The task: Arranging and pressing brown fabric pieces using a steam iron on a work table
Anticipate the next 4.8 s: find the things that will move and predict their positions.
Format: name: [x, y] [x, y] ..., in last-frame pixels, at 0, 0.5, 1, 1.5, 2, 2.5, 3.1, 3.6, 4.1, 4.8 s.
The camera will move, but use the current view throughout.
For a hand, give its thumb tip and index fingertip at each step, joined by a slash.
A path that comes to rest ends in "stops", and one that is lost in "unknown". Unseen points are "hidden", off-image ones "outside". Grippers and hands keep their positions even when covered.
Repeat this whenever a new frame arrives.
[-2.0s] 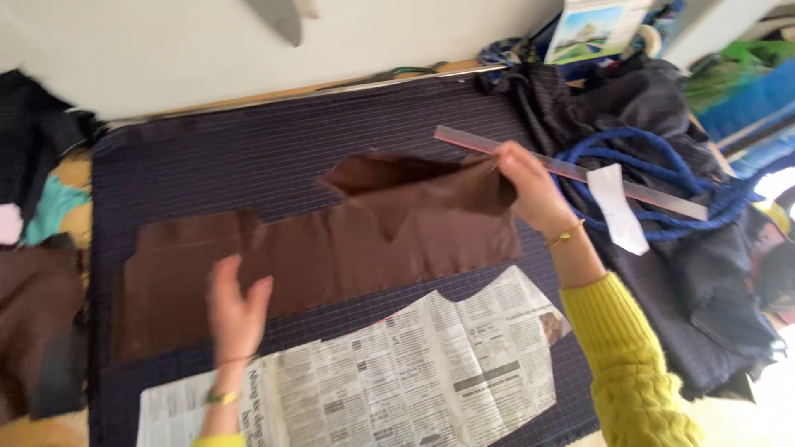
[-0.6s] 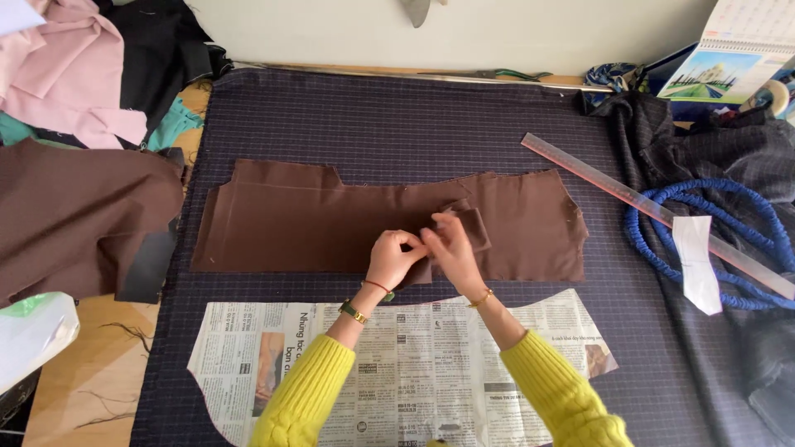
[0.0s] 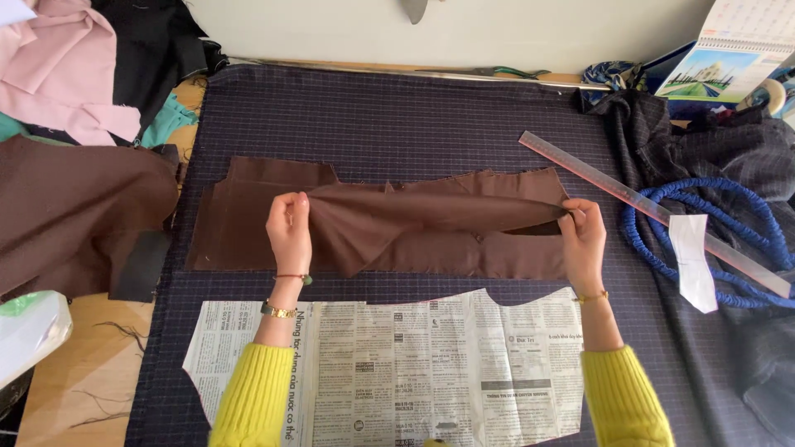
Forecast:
small brown fabric piece with black end: [422, 214] [451, 244] [397, 239] [426, 241] [474, 253] [504, 236] [436, 248] [432, 241] [375, 102] [368, 121]
left hand: [302, 196]/[304, 202] [334, 258]/[331, 250] [299, 231]/[291, 228] [368, 267]/[362, 247] [460, 313]/[463, 274] [399, 261]/[382, 259] [333, 215]/[311, 232] [323, 196]/[322, 197] [254, 92]/[261, 95] [271, 234]/[252, 211]
right hand: [567, 218]/[570, 202] [610, 196]/[600, 181] [547, 256]/[538, 247] [437, 296]/[441, 250] [476, 302]/[479, 303] [633, 213]/[622, 218] [538, 219]/[550, 208] [540, 213]/[536, 203] [505, 129]/[492, 120] [568, 245]/[582, 234]

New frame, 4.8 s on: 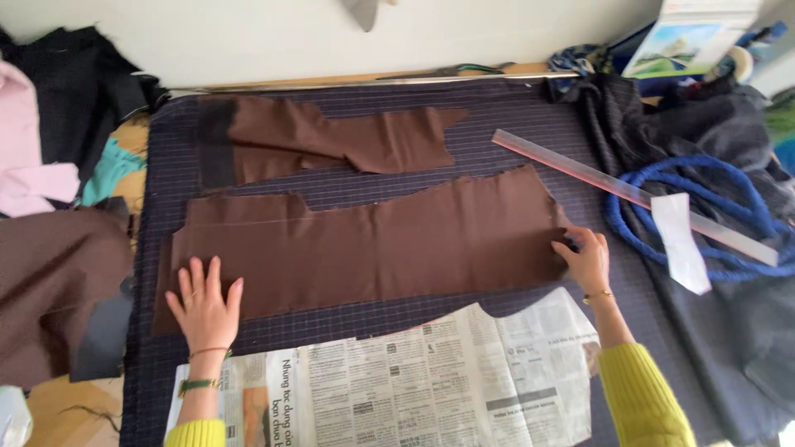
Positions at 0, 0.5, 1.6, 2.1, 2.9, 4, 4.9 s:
long brown fabric panel: [370, 251] [367, 250] [369, 249] [376, 240] [382, 233] [427, 299] [348, 312]
left hand: [241, 281]/[216, 258] [243, 302]/[213, 280] [241, 344]/[216, 317] [188, 295]/[167, 298] [400, 293]/[397, 297] [448, 296]/[457, 274] [293, 336]/[300, 330]
right hand: [553, 243]/[566, 229] [553, 242]/[560, 237] [579, 234]/[583, 228] [521, 283]/[527, 271] [420, 318]/[434, 271] [454, 420]/[422, 425] [425, 392]/[447, 332]

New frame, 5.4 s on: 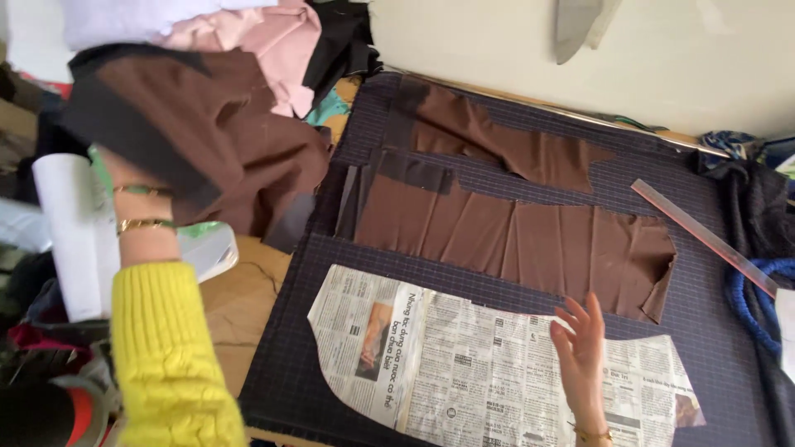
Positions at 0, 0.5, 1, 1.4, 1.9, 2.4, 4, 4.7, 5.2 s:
long brown fabric panel: [174, 118] [201, 157] [207, 169] [221, 159] [226, 174] [103, 207] [103, 207] [103, 207] hidden
wide brown fabric piece with black patch: [283, 174] [283, 174] [283, 174] [283, 174] [283, 174] [283, 174] [283, 174] [231, 150] [248, 202]
green plastic bag: [102, 174] [102, 174] [102, 174] [102, 174] [102, 174] [128, 147] [40, 245] [127, 257] [127, 257]
left hand: [96, 86]/[85, 75] [186, 156]/[127, 161] [172, 161]/[137, 149] [215, 170]/[159, 120] [223, 152]/[207, 114] [227, 167]/[201, 112] [127, 152]/[19, 116] [174, 138]/[154, 139] unknown
right hand: [557, 328]/[590, 295] [542, 325]/[571, 293] [531, 321]/[551, 290] [530, 322]/[550, 290] [525, 322]/[542, 291] [516, 320]/[528, 289] [509, 318]/[519, 285] [521, 328]/[532, 297] [532, 353]/[549, 325]

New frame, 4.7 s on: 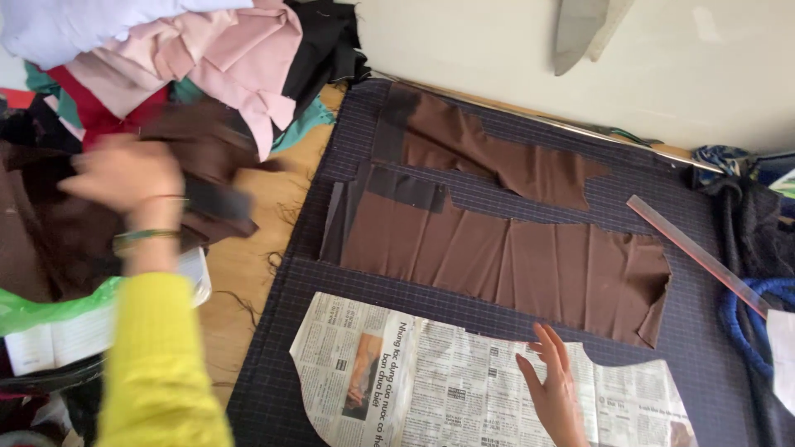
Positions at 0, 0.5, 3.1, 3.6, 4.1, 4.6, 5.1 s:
wide brown fabric piece with black patch: [205, 168] [224, 220] stops
steam iron with red handle and blue hose: hidden hidden hidden hidden hidden [738, 364] [585, 273]
right hand: [521, 360]/[533, 327] [532, 384]/[549, 354] unknown

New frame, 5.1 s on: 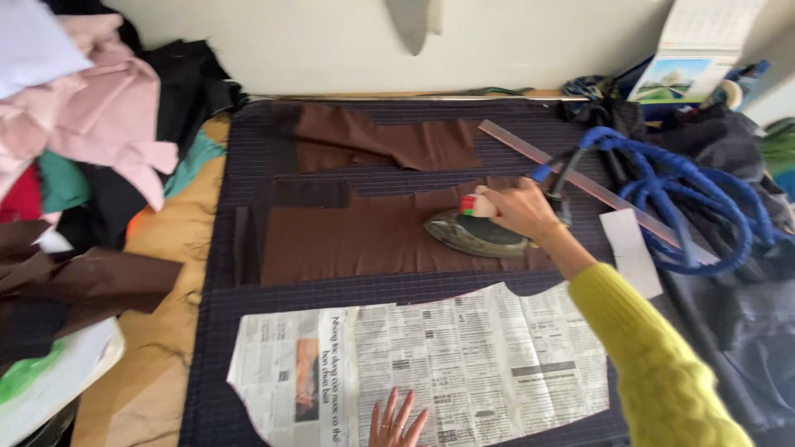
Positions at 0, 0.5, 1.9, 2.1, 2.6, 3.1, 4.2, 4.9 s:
long clear ruler with red edge: [594, 189] [594, 189] outside outside outside outside hidden hidden
small white paper pattern piece: [631, 251] [631, 251] [631, 251] [631, 251] [631, 251] [631, 251] [646, 284] [350, 342]
left hand: outside/[433, 407] [453, 431]/[456, 411] outside/[517, 423] outside/[527, 440] outside outside [478, 430]/[486, 397] [352, 356]/[360, 367]
right hand: [490, 214]/[481, 192] [557, 235]/[566, 212] outside outside outside outside [660, 303]/[660, 307] [453, 339]/[446, 325]

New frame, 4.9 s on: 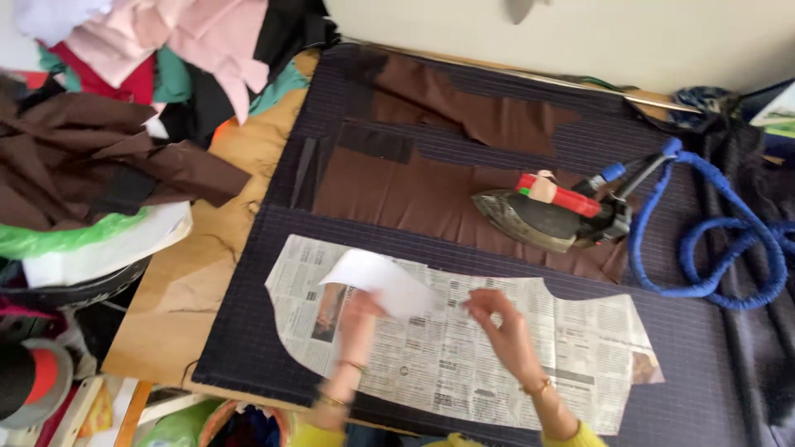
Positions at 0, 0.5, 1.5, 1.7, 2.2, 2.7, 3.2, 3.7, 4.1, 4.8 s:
steam iron with red handle and blue hose: [547, 214] [538, 216] [536, 221] [536, 221] [536, 221] [530, 222] [554, 250] [588, 231] [592, 207] [578, 217]
small white paper pattern piece: [379, 281] [210, 243] hidden hidden hidden hidden [254, 224] stops
left hand: [376, 297]/[381, 309] [216, 250]/[170, 250] [443, 264]/[440, 234] [441, 264]/[440, 234] [448, 274]/[441, 244] [457, 297]/[452, 261] [461, 291]/[456, 254] [419, 232]/[405, 217] [385, 222]/[361, 210] [439, 233]/[426, 214]
right hand: [476, 309]/[473, 294] [519, 195]/[538, 176] [580, 264]/[589, 262] [610, 262]/[626, 246] [640, 271]/[659, 255] [529, 199]/[553, 183] [542, 226]/[562, 208] [577, 202]/[611, 198] [585, 177]/[617, 172] [569, 188]/[600, 178]

